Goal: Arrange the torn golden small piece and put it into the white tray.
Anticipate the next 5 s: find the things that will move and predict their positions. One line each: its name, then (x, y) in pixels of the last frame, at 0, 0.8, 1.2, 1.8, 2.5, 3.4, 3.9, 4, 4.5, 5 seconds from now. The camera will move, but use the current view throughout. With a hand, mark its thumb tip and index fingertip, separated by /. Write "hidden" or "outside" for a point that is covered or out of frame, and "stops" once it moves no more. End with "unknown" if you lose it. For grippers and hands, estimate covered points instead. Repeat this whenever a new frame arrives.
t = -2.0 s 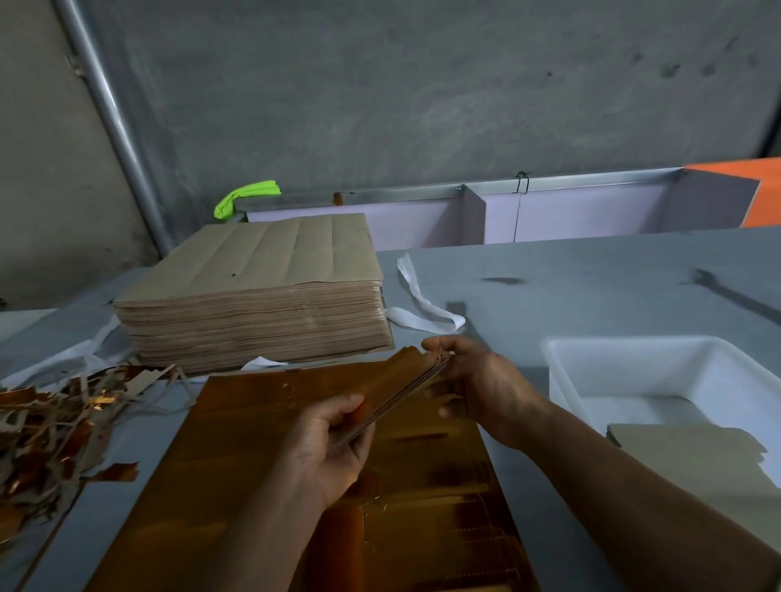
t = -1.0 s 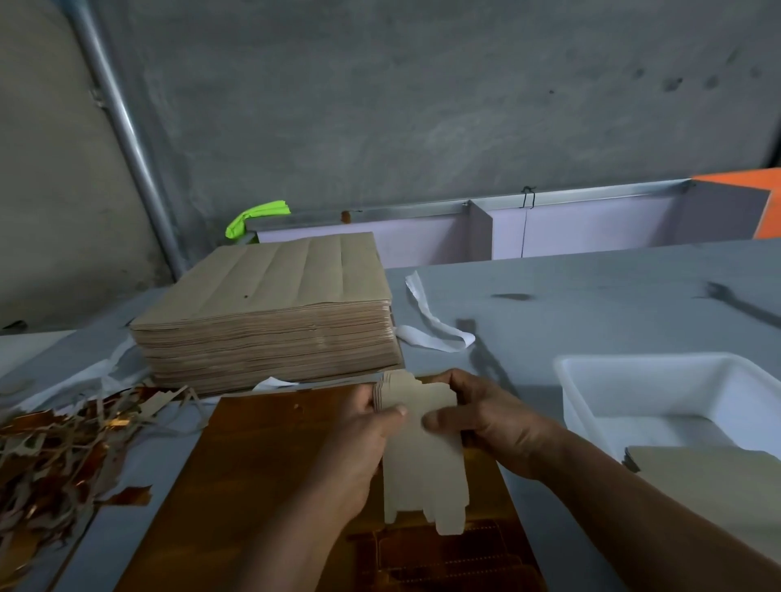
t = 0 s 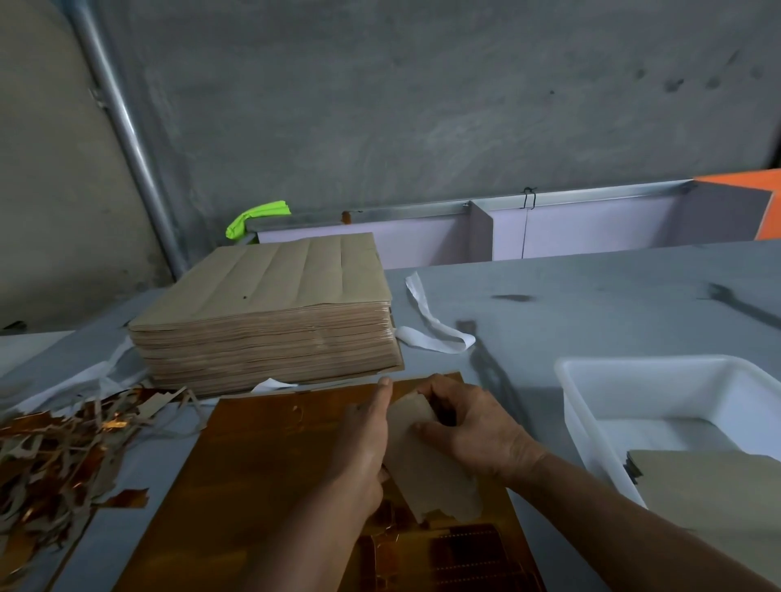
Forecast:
small stack of die-cut gold cards with brown backs: (428, 461) (440, 430) (440, 425) (443, 445) (438, 452) (436, 473) (444, 479) (445, 482) (445, 485) (422, 449)
left hand: (388, 372)/(386, 395) (421, 432)/(418, 423) (409, 404)/(422, 393) (401, 410)/(412, 366) (390, 418)/(403, 377) (421, 469)/(457, 446) (429, 472)/(462, 453) (430, 475)/(464, 453) (433, 483)/(449, 446) (416, 460)/(414, 454)
right hand: (410, 416)/(406, 400) (437, 396)/(431, 378) (445, 404)/(425, 385) (442, 422)/(401, 411) (438, 422)/(410, 410) (437, 366)/(417, 396) (434, 377)/(414, 402) (434, 378)/(413, 404) (429, 391)/(411, 404) (419, 437)/(416, 409)

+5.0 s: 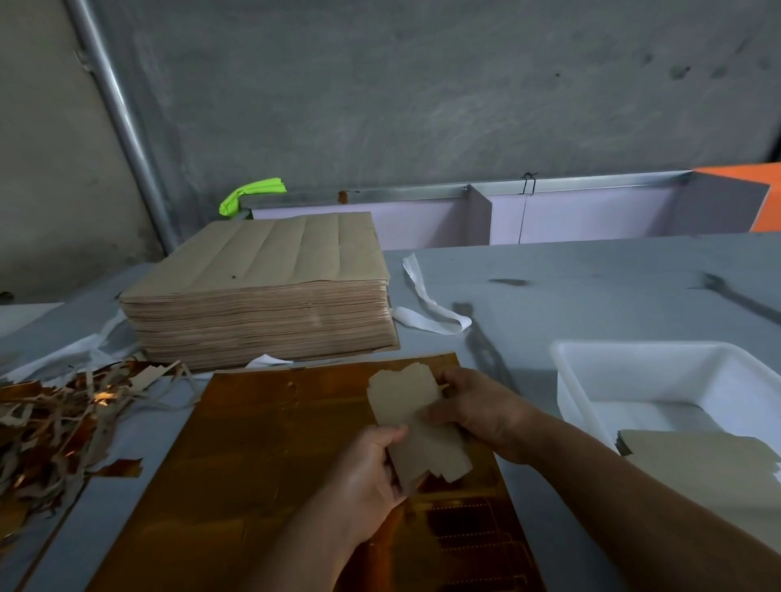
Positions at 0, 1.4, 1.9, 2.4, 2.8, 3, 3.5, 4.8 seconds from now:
small stack of die-cut gold cards with brown backs: (417, 425) (437, 407) (431, 424) (418, 429) (406, 388) (429, 382) (417, 409) (409, 403)
left hand: (411, 436)/(409, 430) (381, 374)/(404, 337) (376, 365)/(403, 364) (388, 427)/(396, 407) (398, 414)/(396, 398) (403, 421)/(396, 398) (400, 424)/(401, 389) (399, 412)/(400, 392)
right hand: (415, 413)/(412, 386) (453, 402)/(409, 391) (445, 414)/(406, 400) (433, 359)/(429, 371) (408, 378)/(406, 380) (423, 384)/(428, 370) (410, 419)/(415, 401) (426, 364)/(416, 381)

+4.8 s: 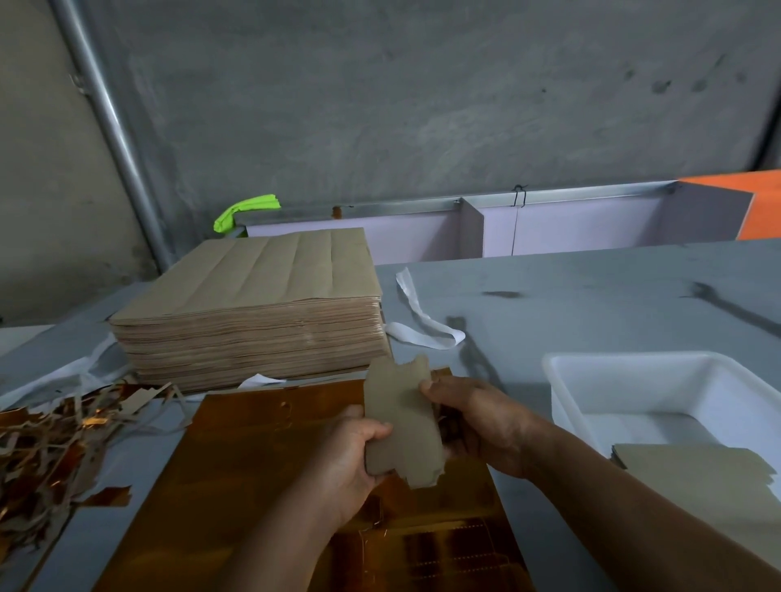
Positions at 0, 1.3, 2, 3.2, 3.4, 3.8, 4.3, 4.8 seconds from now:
small stack of die-cut gold cards with brown backs: (403, 422) (434, 375) (437, 374) (421, 375) (420, 376) (422, 375) (429, 375) (430, 377)
left hand: (393, 431)/(394, 411) (378, 416)/(371, 367) (378, 402)/(374, 373) (361, 405)/(352, 381) (370, 410)/(360, 379) (377, 404)/(359, 372) (366, 406)/(366, 372) (368, 407)/(368, 379)
right hand: (418, 382)/(409, 400) (456, 357)/(436, 356) (458, 358)/(440, 354) (447, 377)/(436, 342) (446, 376)/(436, 341) (446, 374)/(438, 340) (454, 372)/(441, 346) (453, 372)/(438, 350)

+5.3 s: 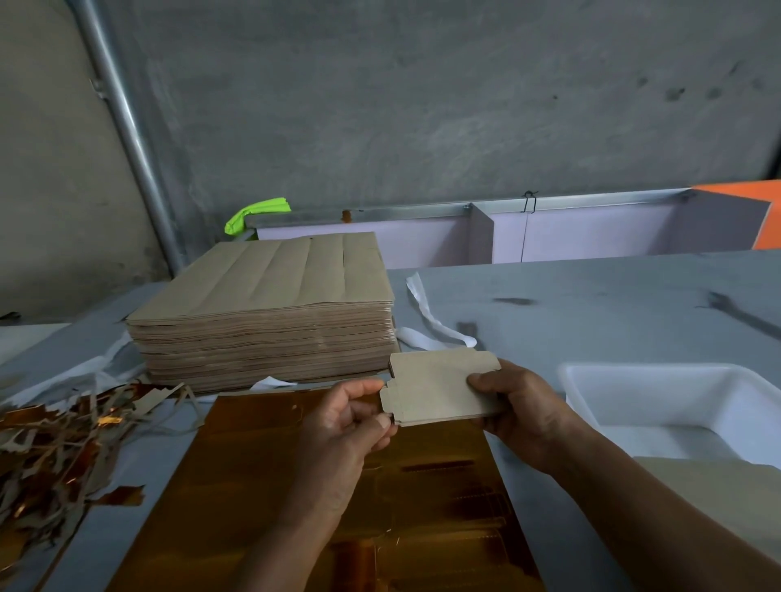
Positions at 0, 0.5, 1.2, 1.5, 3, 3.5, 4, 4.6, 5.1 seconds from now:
small stack of die-cut gold cards with brown backs: (442, 387) (442, 395) (443, 390) (443, 384) (437, 408) (441, 407) (437, 409) (424, 410) (419, 411)
thin cardboard scrap sliver: hidden hidden hidden hidden (380, 422) (246, 421) (227, 434) (204, 449) (204, 449)
left hand: (386, 419)/(385, 385) (399, 424)/(391, 391) (393, 421)/(389, 390) (403, 413)/(389, 384) (378, 434)/(378, 431) (254, 428)/(259, 423) (141, 430)/(151, 441) (398, 433)/(394, 418) (398, 441)/(397, 422)
right hand: (466, 381)/(451, 363) (463, 389)/(453, 367) (465, 388)/(454, 365) (467, 381)/(450, 358) (462, 398)/(437, 364) (466, 397)/(442, 362) (458, 398)/(442, 363) (445, 396)/(442, 362) (457, 361)/(433, 359)

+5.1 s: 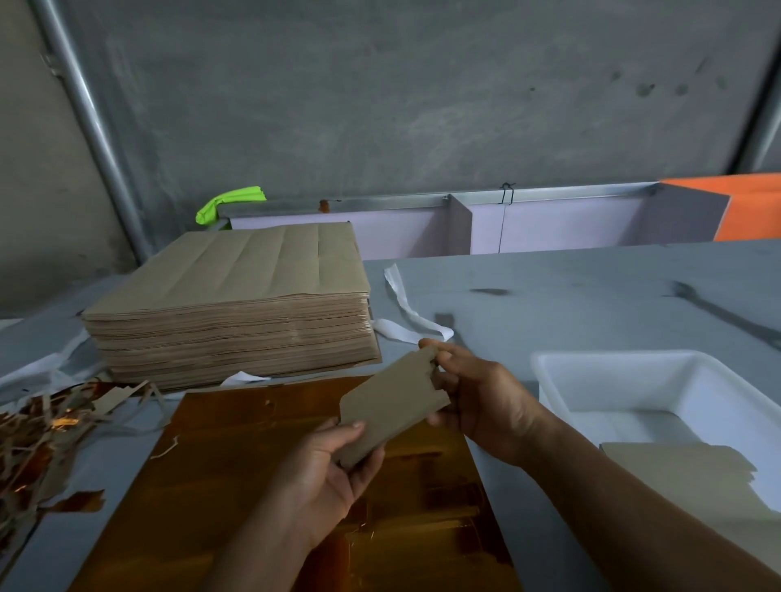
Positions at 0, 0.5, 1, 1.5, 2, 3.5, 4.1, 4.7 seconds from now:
small stack of die-cut gold cards with brown backs: (393, 404) (391, 412) (394, 411) (361, 394) (361, 395) (385, 410) (466, 403) (671, 415)
left hand: (372, 435)/(371, 416) (376, 443)/(384, 430) (376, 445)/(378, 419) (345, 413)/(336, 389) (342, 412)/(333, 389) (360, 418)/(351, 384) (437, 399)/(444, 365) (627, 396)/(653, 390)
right hand: (431, 353)/(407, 351) (427, 359)/(406, 354) (428, 370)/(405, 358) (423, 383)/(410, 369) (412, 399)/(406, 376) (413, 371)/(410, 369) (443, 356)/(450, 359) (627, 370)/(614, 367)

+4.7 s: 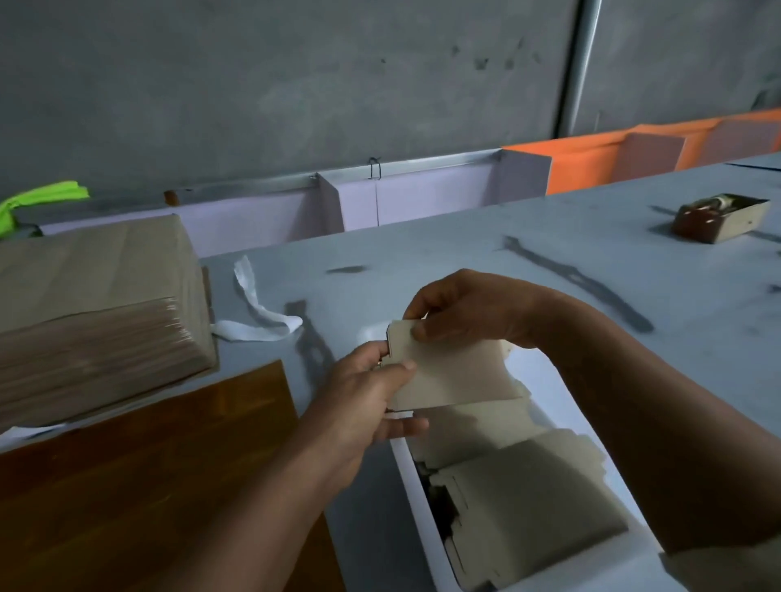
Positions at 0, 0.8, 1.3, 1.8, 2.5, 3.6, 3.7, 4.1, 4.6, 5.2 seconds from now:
small stack of die-cut gold cards with brown backs: (449, 369) (473, 419) (476, 429) (491, 423) (490, 420) (488, 417) (488, 417) (489, 416) (477, 416) (468, 417)
left hand: (411, 360)/(428, 350) (406, 401)/(423, 406) (408, 408)/(417, 420) (460, 413)/(458, 401) (454, 426)/(458, 416) (514, 501)/(516, 455) (515, 502)/(516, 458) (514, 500)/(517, 457) (572, 487)/(562, 446) (566, 488)/(559, 454)
right hand: (415, 334)/(406, 332) (434, 390)/(428, 388) (437, 410)/(419, 400) (437, 413)/(423, 400) (450, 388)/(459, 407) (449, 388)/(457, 408) (447, 387)/(455, 407) (449, 389)/(456, 410) (449, 388)/(455, 410) (445, 420)/(448, 414)

